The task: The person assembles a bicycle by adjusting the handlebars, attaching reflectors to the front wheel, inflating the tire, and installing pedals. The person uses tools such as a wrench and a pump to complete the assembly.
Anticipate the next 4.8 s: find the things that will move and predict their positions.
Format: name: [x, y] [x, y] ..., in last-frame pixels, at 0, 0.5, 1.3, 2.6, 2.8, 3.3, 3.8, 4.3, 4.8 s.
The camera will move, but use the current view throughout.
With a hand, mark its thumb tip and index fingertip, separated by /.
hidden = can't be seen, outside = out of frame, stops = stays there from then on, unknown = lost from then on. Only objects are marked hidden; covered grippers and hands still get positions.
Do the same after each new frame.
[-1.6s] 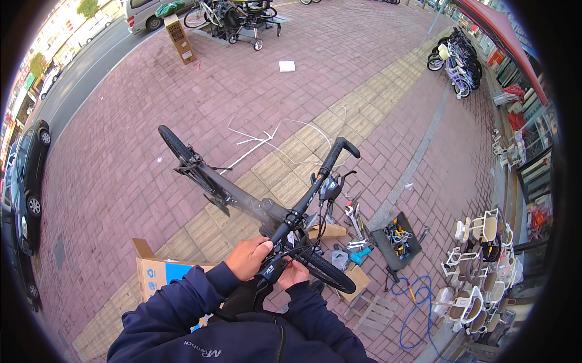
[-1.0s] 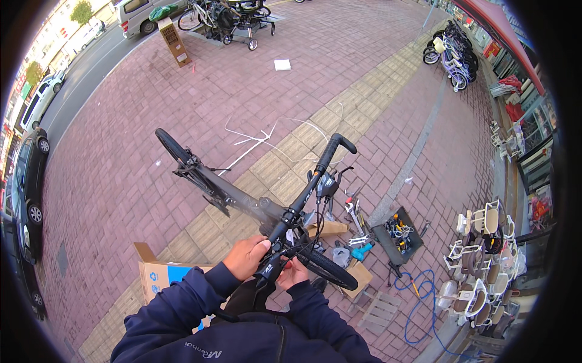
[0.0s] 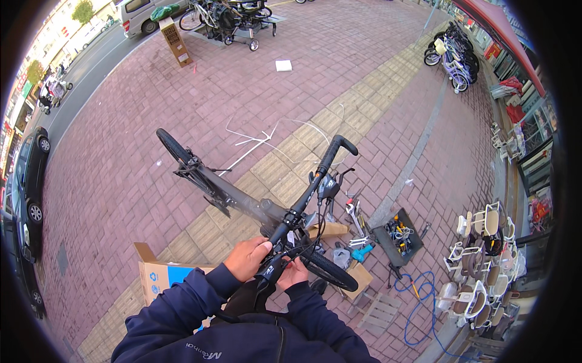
right hand: [295, 254]/[283, 253] [294, 255]/[281, 254] [295, 257]/[284, 259] [296, 261]/[288, 267] [297, 254]/[287, 259] [294, 258]/[288, 267] [297, 260]/[288, 267] [295, 258]/[285, 259] [293, 256]/[284, 256]

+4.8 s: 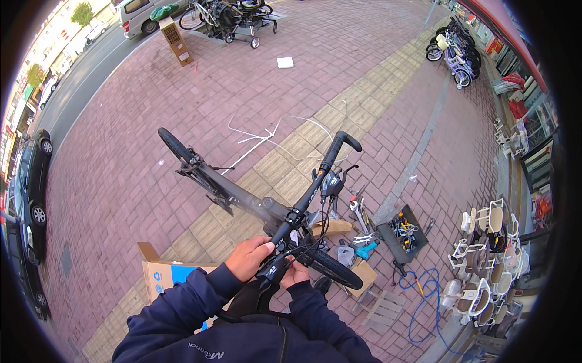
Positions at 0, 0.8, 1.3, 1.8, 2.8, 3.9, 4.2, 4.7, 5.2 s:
red-handled screwdriver: hidden hidden [290, 264] [316, 264] [350, 281] [341, 287] stops
left hand: [268, 247]/[272, 245] [271, 246]/[272, 243] [269, 246]/[271, 244] [266, 264]/[261, 249] [260, 246]/[259, 235] [283, 245]/[275, 227] [281, 245]/[273, 228] [280, 244]/[275, 229] [265, 251]/[277, 235]
right hand: [297, 254]/[288, 254] [301, 254]/[288, 255] [297, 253]/[287, 254] [322, 255]/[316, 267] [359, 272]/[352, 282] [350, 279]/[344, 289] stops

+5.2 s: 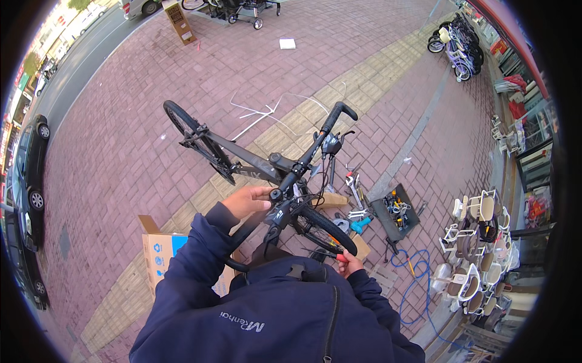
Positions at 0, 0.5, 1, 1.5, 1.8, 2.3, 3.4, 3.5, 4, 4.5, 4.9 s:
dark gray bicycle: [275, 173] [274, 172] [274, 173] [274, 172] [271, 172] [258, 169] [264, 173] stops
red-handled screwdriver: [336, 257] [338, 256] [333, 259] [331, 260] [335, 260] [358, 265] [350, 261] [351, 259] [380, 277] [412, 276] [404, 241]
left hand: [269, 205]/[281, 192] [262, 195]/[270, 186] [283, 194]/[283, 200] [282, 195]/[280, 202] [270, 185]/[271, 198] [270, 189]/[266, 185] [287, 262]/[283, 262] [283, 263]/[279, 263] [303, 281]/[297, 281] [318, 275]/[312, 274] [323, 270]/[316, 270]
right hand: [346, 249]/[340, 258] [347, 247]/[341, 257] [342, 249]/[337, 258] [341, 251]/[335, 260] [340, 251]/[335, 260] [352, 254]/[347, 263] [350, 267]/[344, 271] [349, 265]/[345, 270] [368, 278]/[363, 281] [401, 280]/[398, 280] [393, 244]/[390, 250]

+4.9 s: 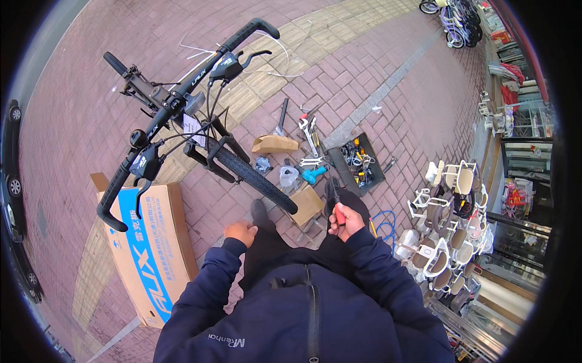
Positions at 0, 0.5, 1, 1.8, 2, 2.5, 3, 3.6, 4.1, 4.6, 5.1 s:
red-handled screwdriver: [338, 209] [304, 181] [284, 176] [310, 211] [307, 214] [307, 214] [307, 214] hidden hidden hidden hidden
clear plastic parts bag: [288, 176] [288, 176] [288, 176] [288, 176] [287, 178] [294, 173] [317, 218] [323, 207] [320, 202] [324, 200] [324, 204]
left hand: [255, 227]/[250, 226] [248, 208]/[254, 202] [277, 213]/[261, 200] [278, 207]/[265, 199] [285, 210]/[270, 199] [311, 221]/[301, 214] [293, 202]/[307, 190] [302, 196]/[309, 190] [301, 194]/[309, 187] [307, 194]/[308, 189] [301, 192]/[310, 189]
right hand: [340, 204]/[335, 212] [309, 196]/[310, 196] [284, 184]/[285, 182] [303, 193]/[305, 189] [292, 185]/[290, 177] [302, 169]/[302, 168] [330, 230]/[324, 224] [323, 209]/[321, 206] [312, 201]/[307, 196] [311, 201]/[310, 197] [315, 207]/[314, 204]

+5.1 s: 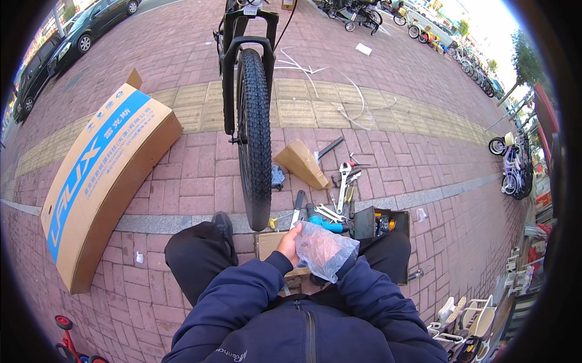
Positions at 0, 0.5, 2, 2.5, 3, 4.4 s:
clear plastic parts bag: [324, 249] [322, 248] [306, 243] [314, 242] [317, 227] [334, 175]
small black axle cap: hidden hidden [335, 238] [348, 224] hidden [293, 174]
small black axle cap: hidden hidden hidden [310, 248] hidden [217, 154]
left hand: [299, 223]/[313, 228] [298, 224]/[308, 226] [286, 218]/[302, 219] [287, 218]/[304, 220] [287, 234]/[291, 239] [214, 150]/[217, 153]
right hand: [306, 251]/[306, 248] [301, 248]/[300, 244] [330, 244]/[323, 232] [351, 222]/[347, 217] [333, 207]/[335, 207] [270, 188]/[285, 159]

